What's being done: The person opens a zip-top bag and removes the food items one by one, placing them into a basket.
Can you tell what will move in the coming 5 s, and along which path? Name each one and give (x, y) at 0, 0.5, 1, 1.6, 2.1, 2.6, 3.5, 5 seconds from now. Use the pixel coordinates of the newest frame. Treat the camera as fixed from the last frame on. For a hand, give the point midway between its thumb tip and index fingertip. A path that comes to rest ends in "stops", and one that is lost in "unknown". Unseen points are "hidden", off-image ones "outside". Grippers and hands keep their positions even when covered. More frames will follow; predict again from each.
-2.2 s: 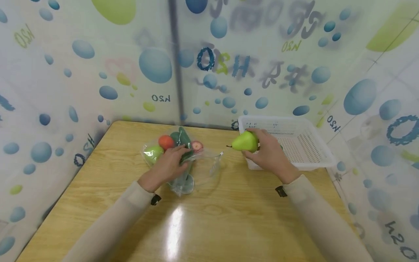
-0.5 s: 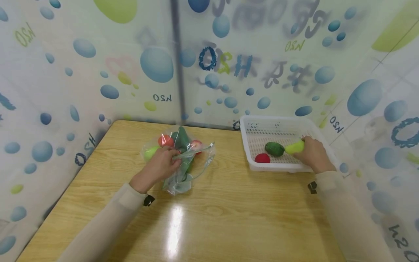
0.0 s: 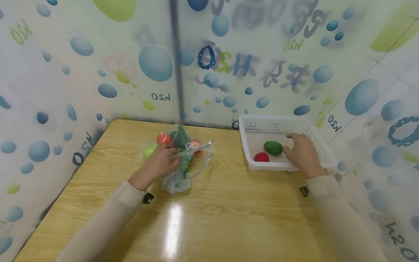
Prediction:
dark green cucumber: (183, 143) (183, 143) (183, 143) (183, 143) (183, 143) (187, 144) (190, 152) (209, 162)
right hand: (283, 142) (257, 142) (215, 157) (191, 168) (189, 158) (188, 160) (195, 164) (221, 163)

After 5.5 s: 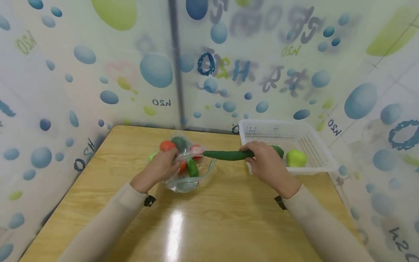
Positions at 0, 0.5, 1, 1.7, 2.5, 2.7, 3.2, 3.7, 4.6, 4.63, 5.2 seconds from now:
dark green cucumber: (228, 155) (252, 141) (263, 136) (253, 146) (251, 151) stops
orange persimmon with green leaves: (183, 168) (183, 168) (183, 168) (183, 168) (183, 168) (183, 168) (183, 168) (183, 168) (186, 182) (186, 181) (190, 178)
right hand: (241, 156) (262, 143) (267, 146) (254, 149) (244, 148) (234, 148) (198, 168) (184, 174) (179, 180) (179, 181) (183, 178)

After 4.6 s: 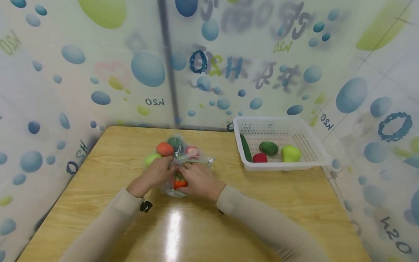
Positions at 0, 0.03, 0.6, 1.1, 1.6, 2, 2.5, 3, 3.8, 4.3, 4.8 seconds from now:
orange persimmon with green leaves: (180, 180) (180, 180) (183, 177) (189, 172) (197, 165) (210, 154) (230, 139) (245, 130) (248, 134) (252, 140) (253, 139)
left hand: (171, 167) (171, 167) (172, 167) (171, 167) (172, 163) (169, 159) stops
right hand: (174, 180) (175, 180) (178, 177) (182, 172) (190, 165) (203, 154) (223, 140) (240, 130) (247, 137) (246, 135) (239, 130)

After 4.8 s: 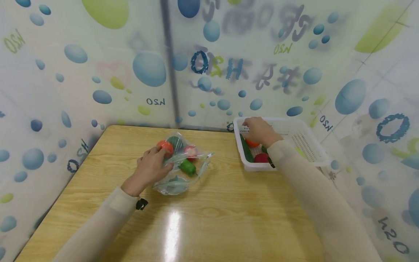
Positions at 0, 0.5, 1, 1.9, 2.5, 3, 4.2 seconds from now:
right hand: (240, 130) (227, 136) (200, 160) (185, 172) (184, 173) (185, 172) (188, 174)

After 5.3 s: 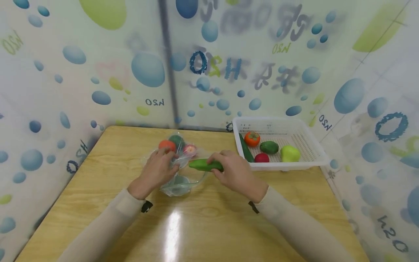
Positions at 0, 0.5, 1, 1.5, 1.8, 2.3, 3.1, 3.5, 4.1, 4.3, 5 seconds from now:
green pepper: (206, 165) (218, 154) (232, 147) (254, 137) (264, 133) (270, 134) (269, 135) (275, 140) stops
right hand: (207, 168) (218, 155) (233, 147) (255, 138) (268, 133) (275, 132) (276, 133) (273, 132) (253, 134) (246, 138) (198, 164)

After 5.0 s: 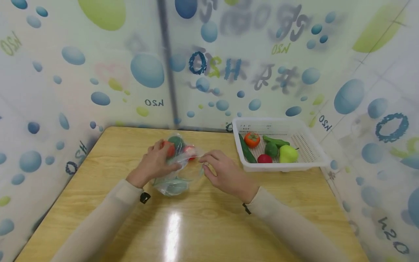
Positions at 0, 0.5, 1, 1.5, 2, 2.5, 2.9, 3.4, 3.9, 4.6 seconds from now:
red tomato: (168, 149) (168, 149) (168, 149) (174, 154) (184, 167) (183, 167) (185, 169) (185, 170) (188, 171) (197, 163)
left hand: (173, 155) (174, 161) (169, 160) (167, 157) (172, 159) (171, 162) (174, 164) (174, 165) (173, 164) (171, 163)
right hand: (198, 165) (186, 173) (188, 173) (188, 169) (186, 169) (181, 169) (181, 170) (183, 171) (186, 174) (196, 166)

